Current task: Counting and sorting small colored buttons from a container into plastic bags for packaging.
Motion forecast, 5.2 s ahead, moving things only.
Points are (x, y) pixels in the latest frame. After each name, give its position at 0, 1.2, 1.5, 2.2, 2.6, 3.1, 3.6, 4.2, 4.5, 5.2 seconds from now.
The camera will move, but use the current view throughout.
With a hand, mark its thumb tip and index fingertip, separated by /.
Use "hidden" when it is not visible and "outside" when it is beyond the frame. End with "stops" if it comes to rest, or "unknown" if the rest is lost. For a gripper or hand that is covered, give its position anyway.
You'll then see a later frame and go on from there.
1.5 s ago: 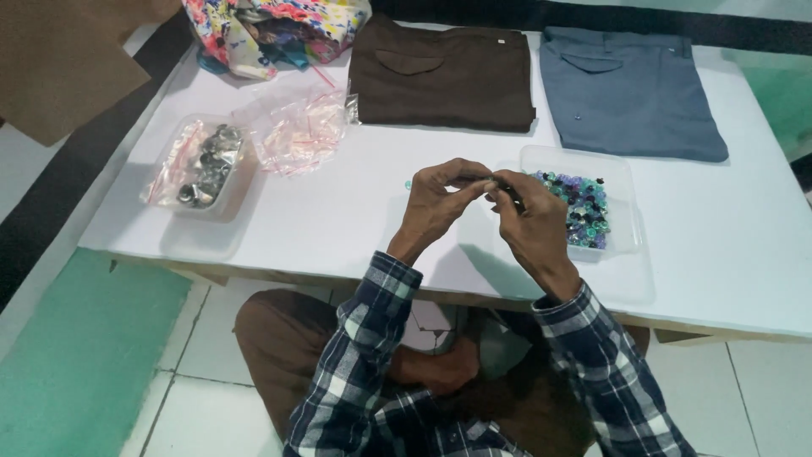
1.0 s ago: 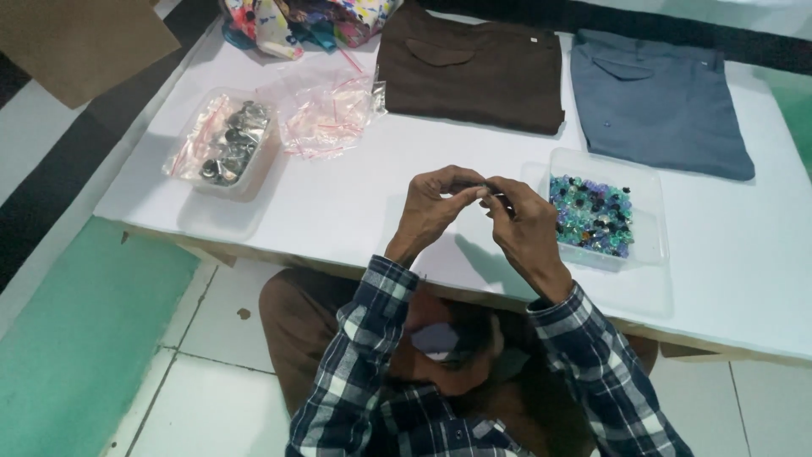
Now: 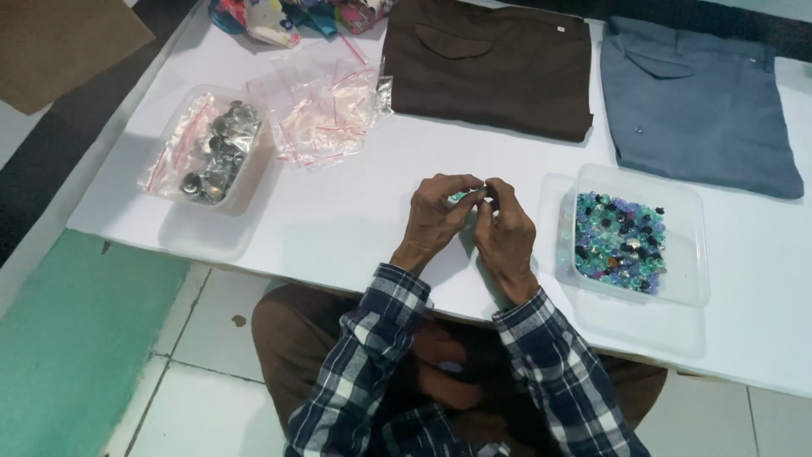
left hand: (481, 193)/(483, 184) (454, 208)/(441, 175) (456, 208)/(458, 181) (450, 207)/(457, 179) (453, 206)/(460, 180) (453, 208)/(458, 178) (554, 215)/(563, 207) (598, 216)/(597, 220) (601, 216)/(600, 220) (601, 216)/(615, 207)
right hand: (486, 203)/(485, 184) (469, 206)/(474, 183) (472, 203)/(474, 182) (471, 206)/(472, 181) (471, 207)/(472, 187) (472, 206)/(473, 184) (597, 231)/(601, 219) (638, 242)/(641, 232) (641, 234)/(642, 228) (648, 229)/(633, 225)

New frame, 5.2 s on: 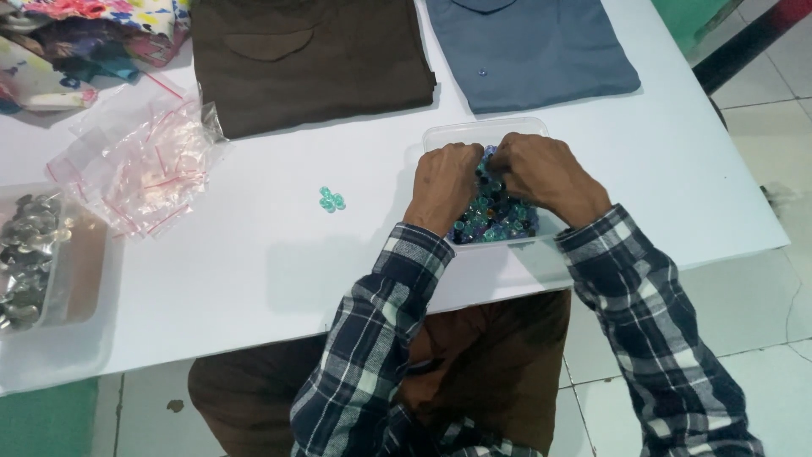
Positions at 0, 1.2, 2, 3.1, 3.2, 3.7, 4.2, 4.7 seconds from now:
left hand: (464, 172)/(474, 159) (462, 171)/(467, 166) (481, 164)/(493, 145) (322, 222)/(316, 213) (324, 220)/(316, 211) (320, 221)/(311, 201) (320, 219)/(308, 201) (376, 212)/(372, 204)
right hand: (506, 171)/(495, 171) (494, 165)/(499, 160) (495, 159)/(493, 144) (328, 217)/(341, 201) (326, 215)/(338, 199) (311, 215)/(322, 193) (326, 208)/(324, 194) (425, 218)/(418, 214)

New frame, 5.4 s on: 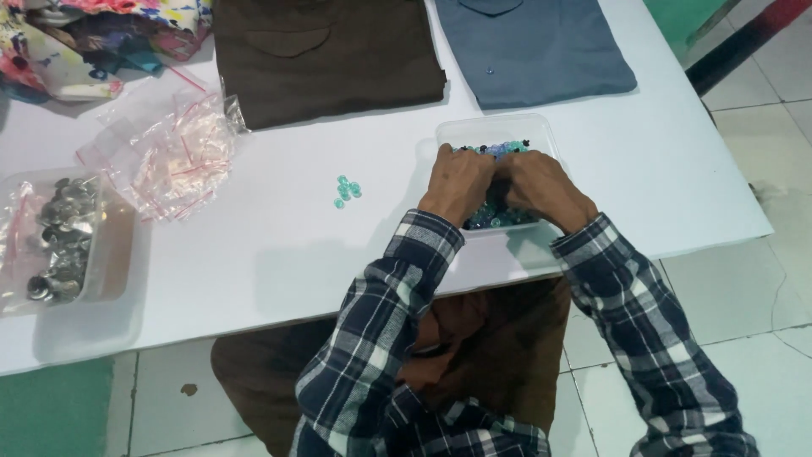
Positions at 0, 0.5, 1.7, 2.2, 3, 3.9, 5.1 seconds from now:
small clear zip bag: hidden hidden hidden hidden hidden (184, 126) (255, 185)
left hand: (475, 175)/(479, 180) (486, 173)/(493, 159) (335, 211)/(320, 187) (335, 211)/(332, 188) (193, 191)/(167, 150) (200, 183)/(177, 155) (241, 191)/(242, 181)
right hand: (506, 186)/(497, 180) (505, 166)/(499, 154) (346, 203)/(356, 170) (343, 199)/(341, 178) (207, 166)/(197, 152) (209, 130)/(199, 122) (283, 206)/(281, 189)

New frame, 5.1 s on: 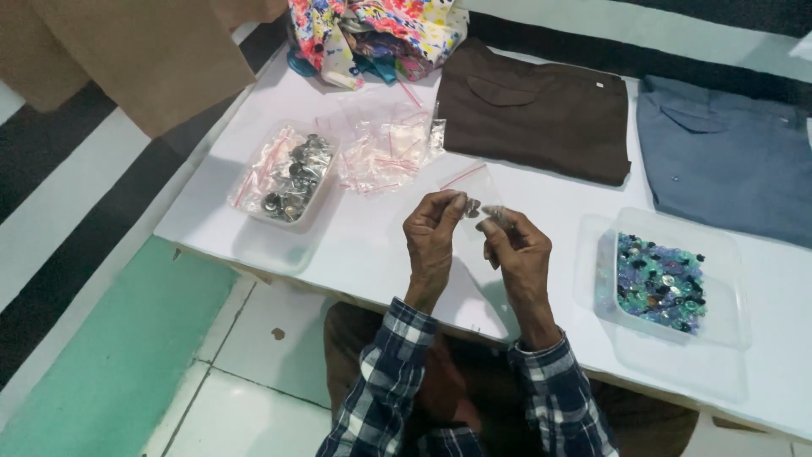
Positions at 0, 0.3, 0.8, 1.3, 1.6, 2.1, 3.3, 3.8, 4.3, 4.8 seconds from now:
small clear zip bag: (472, 197) (521, 230) (534, 246) (517, 234) (513, 237) (520, 244) (525, 240) (537, 244) (552, 244) (529, 258)
left hand: (463, 197)/(464, 190) (507, 230)/(507, 216) (510, 243)/(515, 236) (522, 243)/(521, 237) (534, 254)/(538, 244) (548, 264)/(546, 258) (539, 265)/(534, 271) (529, 252)/(527, 258) (547, 248)/(569, 223) (521, 259)/(518, 260)
right hand: (486, 222)/(486, 207) (537, 241)/(533, 237) (563, 233)/(561, 222) (519, 252)/(522, 240) (529, 257)/(532, 247) (547, 262)/(541, 253) (536, 269)/(532, 256) (557, 253)/(561, 240) (557, 256)/(554, 256) (556, 257)/(537, 241)

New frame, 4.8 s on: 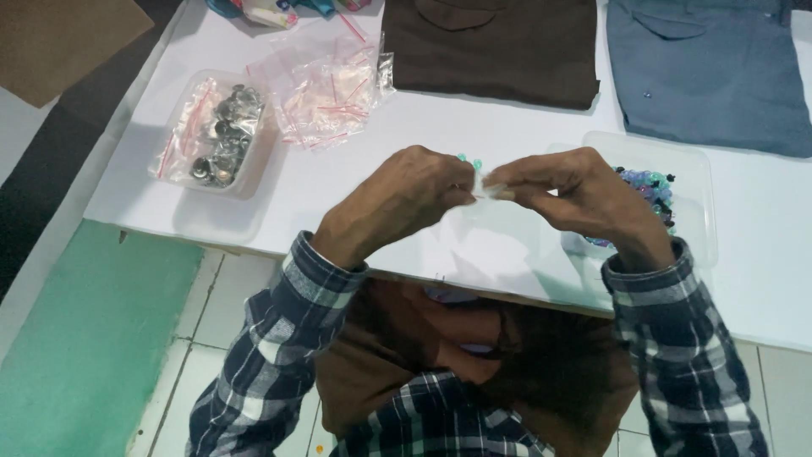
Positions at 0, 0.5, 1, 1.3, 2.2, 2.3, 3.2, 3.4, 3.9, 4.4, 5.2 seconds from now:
small clear zip bag: (477, 198) (441, 194) (454, 192) (458, 185) (444, 181) (433, 176) (435, 187) (429, 184) (422, 177) (436, 182) (414, 175)
bunch of teal buttons: (471, 163) (471, 163) (471, 163) (471, 163) (471, 163) (471, 163) (471, 163) (471, 163) (471, 163) (424, 197) (403, 191)
left hand: (470, 200)/(467, 202) (429, 185)/(437, 177) (443, 181)/(448, 178) (450, 176)/(456, 172) (439, 169)/(441, 161) (425, 167)/(428, 158) (435, 170)/(437, 162) (427, 175)/(427, 165) (418, 168)/(420, 160) (437, 171)/(437, 162) (401, 166)/(406, 159)
right hand: (505, 194)/(484, 179) (470, 182)/(472, 166) (487, 188)/(488, 174) (479, 165)/(483, 145) (483, 149)/(477, 135) (478, 172)/(472, 157) (453, 161)/(446, 141) (473, 160)/(467, 144) (461, 189)/(458, 178) (475, 151)/(478, 140) (442, 178)/(444, 157)

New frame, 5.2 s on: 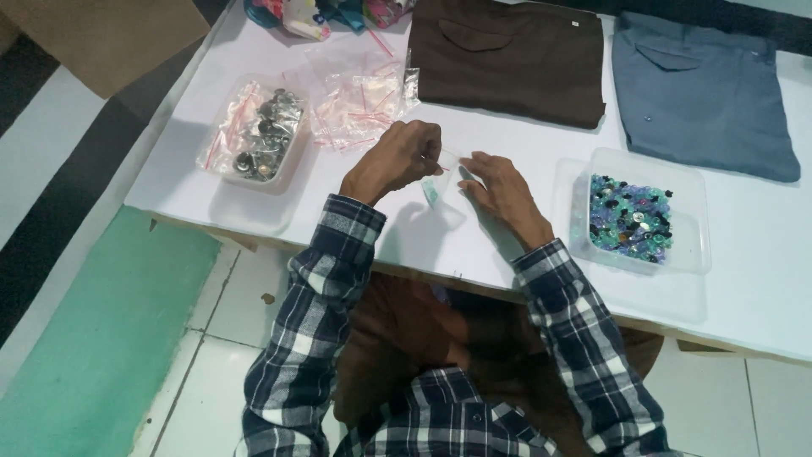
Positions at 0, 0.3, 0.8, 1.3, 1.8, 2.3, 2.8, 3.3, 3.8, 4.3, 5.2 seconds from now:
small clear zip bag: (440, 178) (440, 178) (450, 178) (460, 186) (457, 175) (443, 164) (461, 171) (475, 162) (483, 160) (479, 152) (444, 155)
bunch of teal buttons: (430, 192) (432, 191) (441, 192) (453, 198) (450, 187) (436, 179) (455, 182) (471, 174) (478, 175) (476, 170) (453, 168)
left hand: (429, 169)/(435, 162) (432, 166)/(437, 161) (443, 169)/(447, 163) (455, 170)/(459, 167) (452, 165)/(455, 159) (436, 158)/(439, 150) (461, 158)/(458, 153) (481, 159)/(470, 141) (487, 155)/(481, 147) (485, 140)/(482, 134) (435, 141)/(435, 141)
right hand: (462, 183)/(464, 164) (476, 210)/(466, 194) (500, 177)/(503, 163) (483, 160)/(470, 143) (542, 131)/(540, 113) (488, 160)/(489, 157) (475, 136)/(477, 115) (482, 162)/(484, 153) (498, 142)/(497, 132) (492, 132)/(489, 131) (447, 170)/(447, 154)

